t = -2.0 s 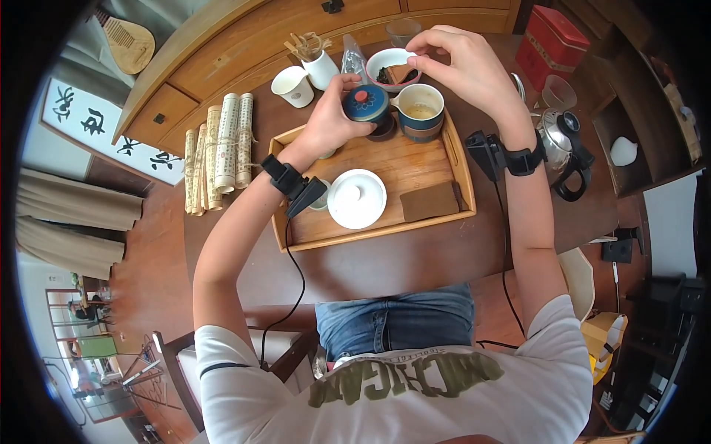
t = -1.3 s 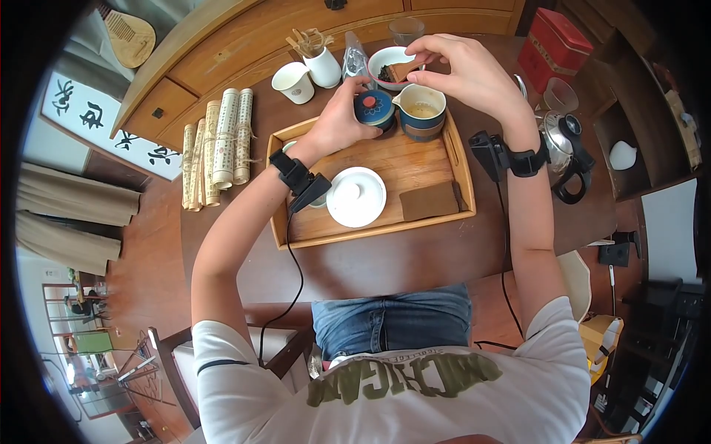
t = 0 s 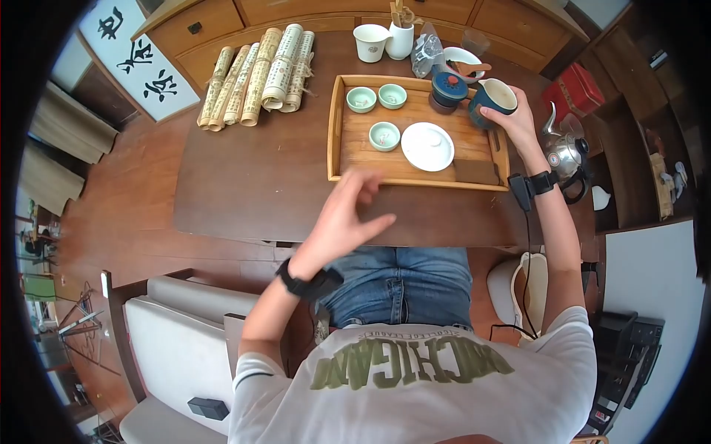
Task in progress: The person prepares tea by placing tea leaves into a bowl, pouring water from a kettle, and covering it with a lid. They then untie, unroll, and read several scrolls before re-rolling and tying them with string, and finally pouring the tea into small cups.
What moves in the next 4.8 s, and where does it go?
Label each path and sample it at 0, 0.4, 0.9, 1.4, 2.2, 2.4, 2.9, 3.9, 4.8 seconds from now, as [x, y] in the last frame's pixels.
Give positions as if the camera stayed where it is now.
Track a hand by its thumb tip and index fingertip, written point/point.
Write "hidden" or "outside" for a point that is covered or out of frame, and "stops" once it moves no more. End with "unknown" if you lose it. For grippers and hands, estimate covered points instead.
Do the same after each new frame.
blue ceramic tea pitcher: [492, 104] [506, 127] [521, 158] [511, 174] [422, 145] [414, 141] [403, 134] [405, 122] [403, 88]
white lidded gaiwan bowl: [428, 147] [431, 148] [459, 126] [466, 133] [449, 132] stops
left hand: [393, 221]/[381, 173] [427, 174]/[435, 112] [456, 147]/[461, 102] [461, 156]/[468, 107] [324, 176]/[319, 164] [330, 179]/[326, 171] [334, 186]/[331, 179] [335, 187]/[332, 179] unknown
right hand: [481, 109]/[500, 88] [494, 136]/[513, 107] [506, 172]/[528, 137] [493, 189]/[517, 150] [410, 160]/[440, 124] [407, 159]/[433, 121] [402, 154]/[423, 116] [398, 142]/[423, 105] [394, 102]/[427, 79]

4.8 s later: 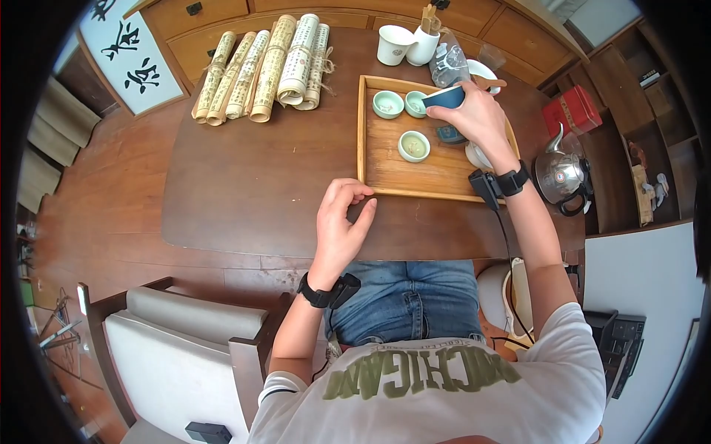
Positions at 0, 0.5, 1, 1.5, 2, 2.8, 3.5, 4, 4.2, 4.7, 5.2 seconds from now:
blue ceramic tea pitcher: [444, 100] [438, 98] [439, 98] [439, 92] [415, 94] [410, 96] [413, 91] [484, 85] [524, 95] [520, 117] [517, 123]
right hand: [432, 113]/[460, 93] [428, 112]/[452, 95] [428, 112]/[454, 95] [429, 98]/[446, 80] [411, 115]/[426, 75] [414, 114]/[419, 77] [413, 111]/[423, 67] [476, 87]/[490, 58] [518, 94]/[534, 73] [510, 119]/[523, 99] [509, 138]/[514, 108]

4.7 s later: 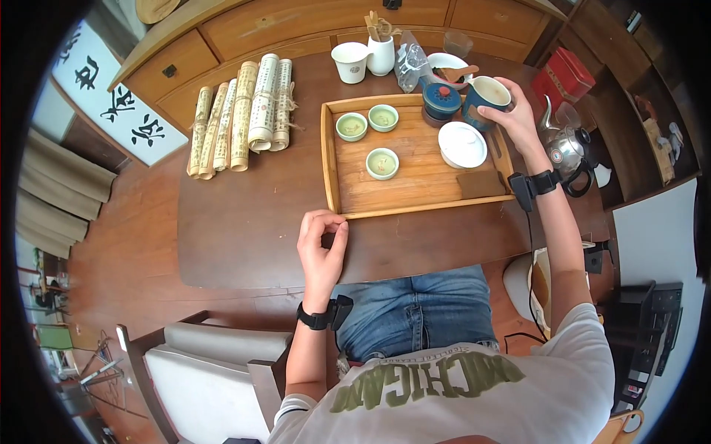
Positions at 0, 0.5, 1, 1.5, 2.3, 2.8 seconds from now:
blue strainer lid with red knob: [442, 98] [442, 98] [442, 98] [442, 96] [493, 90] [490, 101]
right hand: [480, 107]/[493, 81] [485, 129]/[486, 93] [486, 124]/[484, 83] [450, 121]/[436, 83] [493, 108]/[493, 76] [492, 120]/[493, 90]

